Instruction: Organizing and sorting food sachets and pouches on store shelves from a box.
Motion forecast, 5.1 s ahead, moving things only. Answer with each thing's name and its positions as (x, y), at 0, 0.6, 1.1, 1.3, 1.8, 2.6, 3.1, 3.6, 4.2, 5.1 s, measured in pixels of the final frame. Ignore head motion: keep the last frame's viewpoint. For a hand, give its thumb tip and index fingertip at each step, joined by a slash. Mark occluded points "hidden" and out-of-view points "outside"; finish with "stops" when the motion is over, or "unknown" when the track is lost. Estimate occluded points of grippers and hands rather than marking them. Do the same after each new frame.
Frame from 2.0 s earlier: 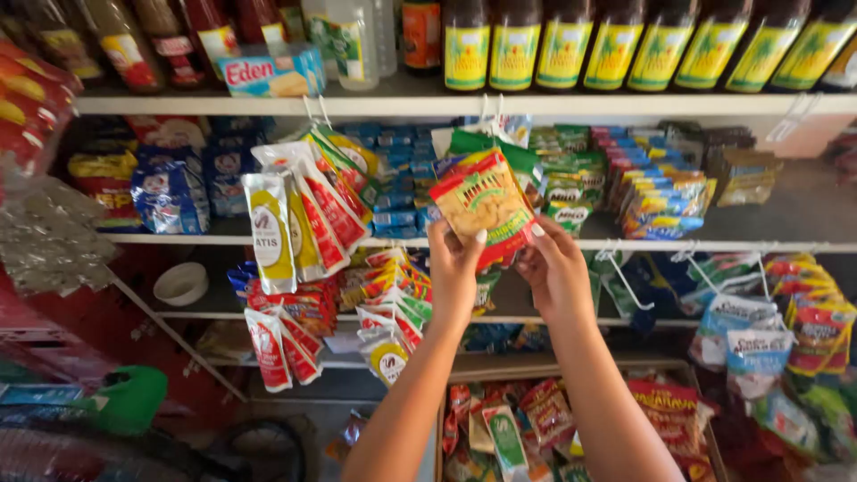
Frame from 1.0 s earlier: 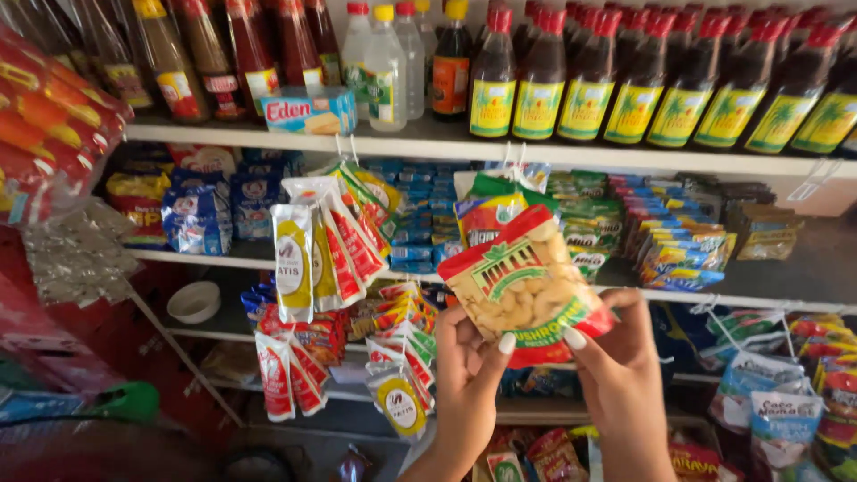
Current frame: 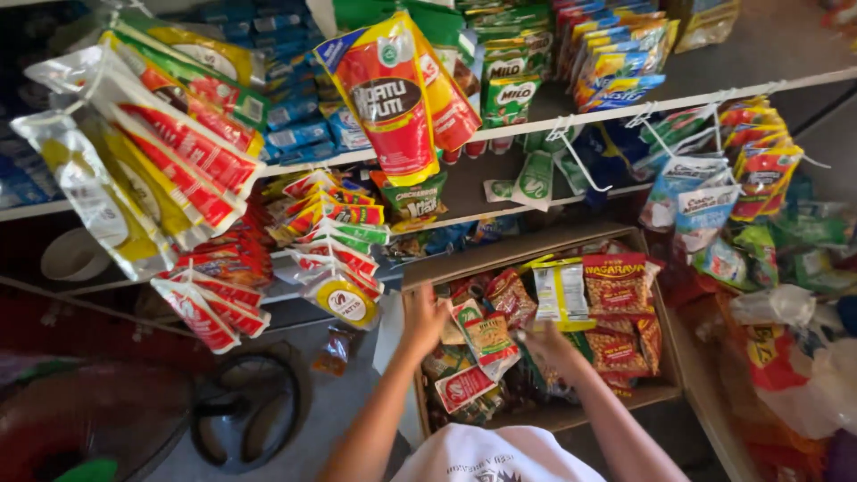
red and yellow Datu Puti pouch: (386, 102) (388, 109) (385, 122) (394, 139) (412, 176) (480, 335) (448, 357) stops
yellow Mang Tomas sauce pouch: (449, 96) (449, 96) (449, 96) (449, 96) (449, 96) (449, 96) (449, 96) (382, 94) (391, 112) (468, 255)
left hand: (450, 304)/(428, 283) (389, 167)/(369, 148) (409, 179)/(393, 165) (422, 196)/(401, 181) (458, 243)/(421, 215) (466, 320)/(439, 288) (397, 164)/(369, 140) (399, 153)/(387, 143) (419, 160)/(395, 131) (469, 272)/(457, 262)
right hand: (523, 339)/(525, 324) (432, 189)/(447, 151) (450, 175)/(449, 159) (465, 187)/(464, 173) (494, 224)/(499, 188) (513, 347)/(524, 323) (465, 190)/(472, 157) (420, 154)/(424, 141) (455, 150)/(454, 129) (490, 285)/(486, 267)

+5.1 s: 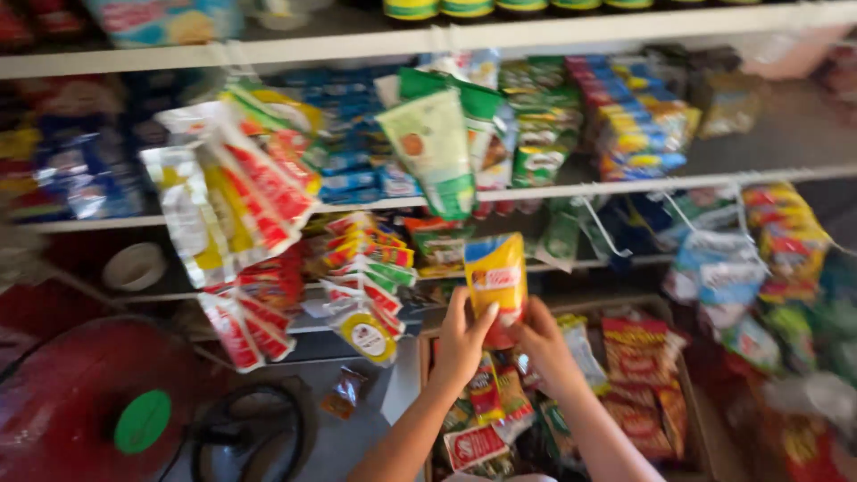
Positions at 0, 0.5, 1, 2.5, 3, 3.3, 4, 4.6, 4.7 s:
yellow Mang Tomas sauce pouch: (495, 287) (502, 377) (484, 389) (484, 389) hidden hidden hidden hidden hidden
pale green sauce pouch: (433, 153) (433, 153) (433, 153) (446, 223) (490, 379) (477, 398) stops
McCormick curry mix packet: (471, 107) (471, 107) (471, 107) (471, 107) (471, 107) (471, 107) (423, 160) (403, 184) (396, 192)
left hand: (494, 305)/(484, 295) (483, 363)/(456, 336) (414, 204)/(400, 191) (448, 285)/(427, 246) (491, 398)/(480, 380) (464, 346)/(439, 322) (409, 200)/(379, 178) (409, 223)/(395, 208) (407, 231)/(393, 219)
right hand: (514, 322)/(510, 304) (524, 387)/(536, 368) (479, 220)/(486, 197) (484, 255)/(489, 213) (505, 394)/(505, 378) (529, 394)/(540, 376) (468, 224)/(492, 187) (471, 212)/(479, 190) (475, 216)/(483, 193)

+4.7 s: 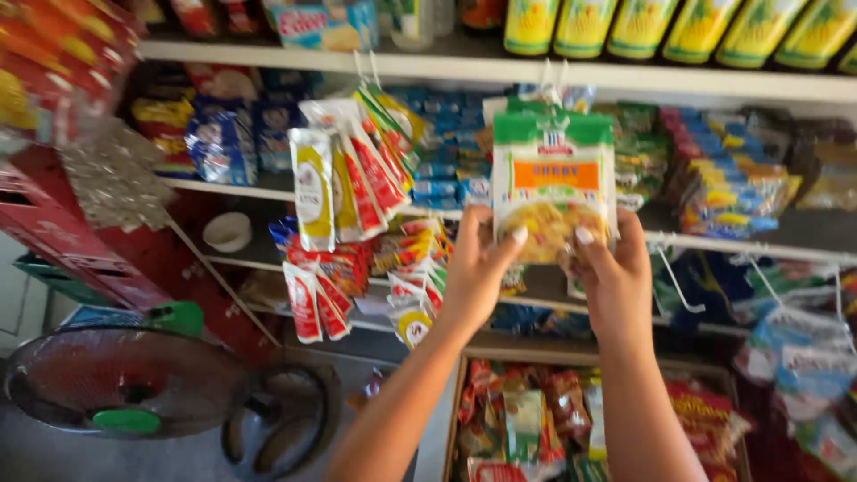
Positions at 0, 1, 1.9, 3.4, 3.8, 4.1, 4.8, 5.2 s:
McCormick curry mix packet: (553, 187) (530, 409) (498, 430) (498, 430) hidden hidden hidden hidden
white, green and orange McCormick packet: hidden (537, 171) (536, 165) (528, 316) (529, 417) (513, 426) stops
Mama Sita's mix packet: hidden hidden hidden (530, 154) (530, 154) (530, 154) (530, 163) (535, 187)
left hand: (520, 235)/(506, 222) (509, 420)/(499, 411) (507, 218)/(486, 195) (510, 348)/(504, 331) (505, 412)/(492, 383) (496, 273)/(482, 247) (509, 219)/(505, 211) (513, 238)/(514, 227)
right hand: (585, 234)/(596, 214) (555, 430)/(553, 421) (562, 251)/(575, 222) (560, 348)/(558, 332) (567, 446)/(578, 433) (589, 351)/(590, 330) (582, 200)/(592, 181) (582, 213)/(592, 184)

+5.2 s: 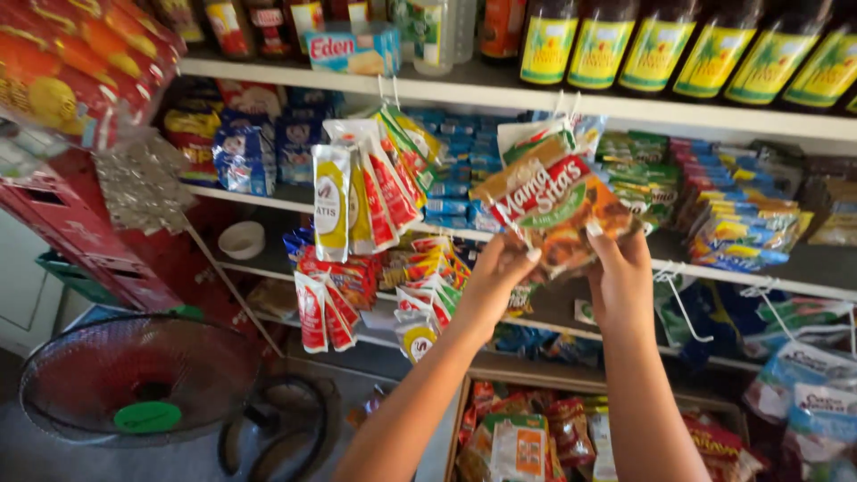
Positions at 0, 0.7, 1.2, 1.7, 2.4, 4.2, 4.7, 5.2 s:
Mama Sita's mix packet: (552, 208) (555, 305) (534, 440) (500, 432) stops
Del Monte pineapple tidbits pouch: (536, 142) (536, 142) (536, 142) (536, 142) (542, 191) (526, 452) stops
Silver Swan vinegar pouch with red corner: hidden hidden hidden hidden (548, 166) (548, 166) (566, 175) (553, 190)
left hand: (531, 254)/(531, 244) (533, 342)/(530, 310) (512, 443)/(491, 408) (517, 235)/(502, 213) (529, 218)/(515, 212) (514, 382)/(504, 368) (539, 208)/(521, 188) (549, 222)/(538, 220)
right hand: (596, 232)/(605, 207) (602, 333)/(610, 317) (600, 475)/(592, 470) (601, 321)/(614, 291) (574, 223)/(574, 211) (586, 438)/(582, 436) (580, 221)/(601, 191) (579, 218)/(576, 209)

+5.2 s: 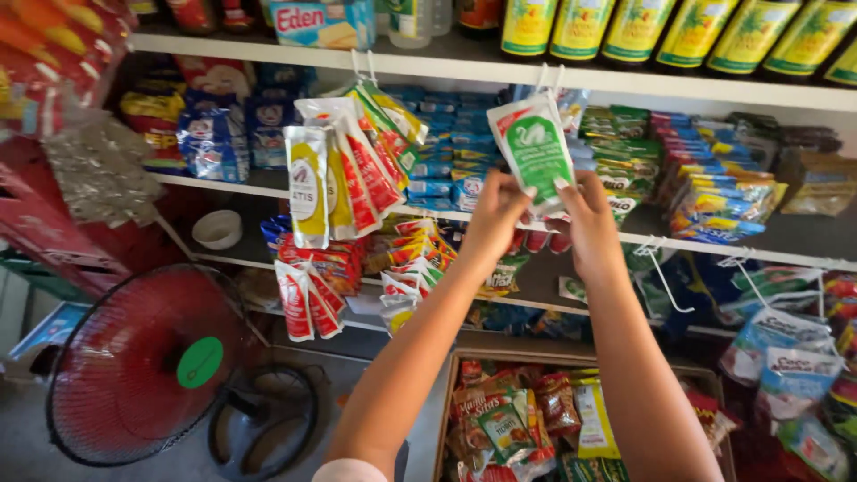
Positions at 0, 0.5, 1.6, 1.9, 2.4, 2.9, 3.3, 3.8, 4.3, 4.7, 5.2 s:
Silver Swan vinegar pouch with red corner: (536, 151) (551, 178) (518, 356) (514, 396) (480, 358) stops
green and white Silver Swan vinegar pouch: hidden (535, 122) (535, 122) (535, 122) (535, 122) (522, 128) (538, 161) (569, 166) (544, 221) (495, 395) (499, 400)
left hand: (530, 189)/(520, 187) (527, 182)/(516, 172) (511, 355)/(503, 337) (501, 380)/(484, 360) (489, 183)/(470, 160) (501, 158)/(496, 152) (514, 186)/(512, 172) (531, 211)/(530, 187) (524, 256)/(519, 236) (496, 399)/(495, 392) (502, 368)/(486, 342)
right hand: (561, 183)/(558, 175) (580, 207)/(585, 198) (541, 372)/(535, 363) (537, 406)/(551, 395) (569, 249)/(578, 216) (521, 175)/(546, 153) (539, 204)/(555, 184) (564, 230)/(582, 203) (546, 274)/(561, 243) (504, 432)/(502, 413) (534, 403)/(547, 391)

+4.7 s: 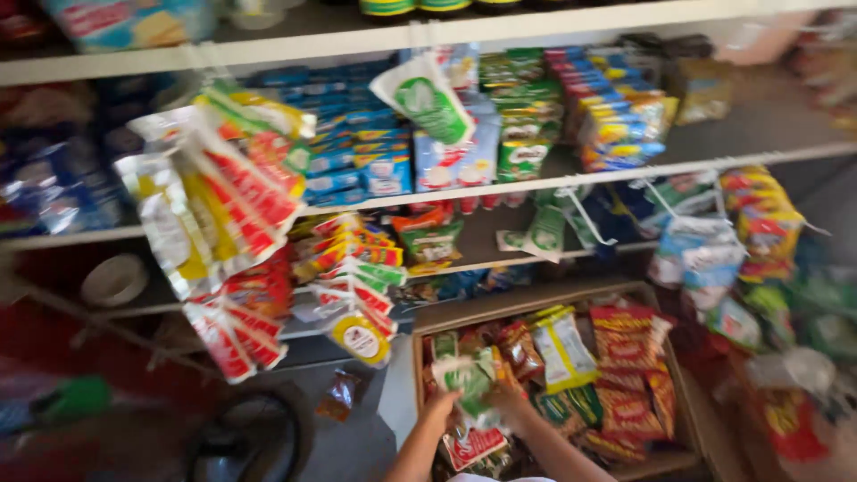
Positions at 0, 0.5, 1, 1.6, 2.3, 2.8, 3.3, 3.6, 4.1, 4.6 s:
green and white Silver Swan vinegar pouch: (465, 382) (468, 387) (431, 389) (431, 389) (431, 389) (431, 389) (431, 389) (431, 389) hidden hidden
green and white Silver Swan vinegar pouch: (424, 100) (424, 100) (424, 100) (393, 102) (408, 179) (426, 229) (472, 428) (459, 386) (420, 402) hidden
left hand: (468, 380)/(466, 373) (467, 348)/(446, 326) (416, 177)/(402, 157) (400, 153)/(382, 137) (418, 174)/(407, 152) (429, 235)/(409, 203) (465, 406)/(464, 401) (442, 391)/(436, 390) (244, 355)/(239, 343) (200, 276)/(181, 250)
right hand: (484, 406)/(477, 389) (505, 370)/(514, 354) (463, 169)/(477, 122) (413, 145)/(423, 123) (445, 215)/(449, 155) (449, 272)/(451, 212) (479, 433)/(469, 420) (487, 426)/(486, 398) (394, 327)/(386, 313) (235, 296)/(246, 254)

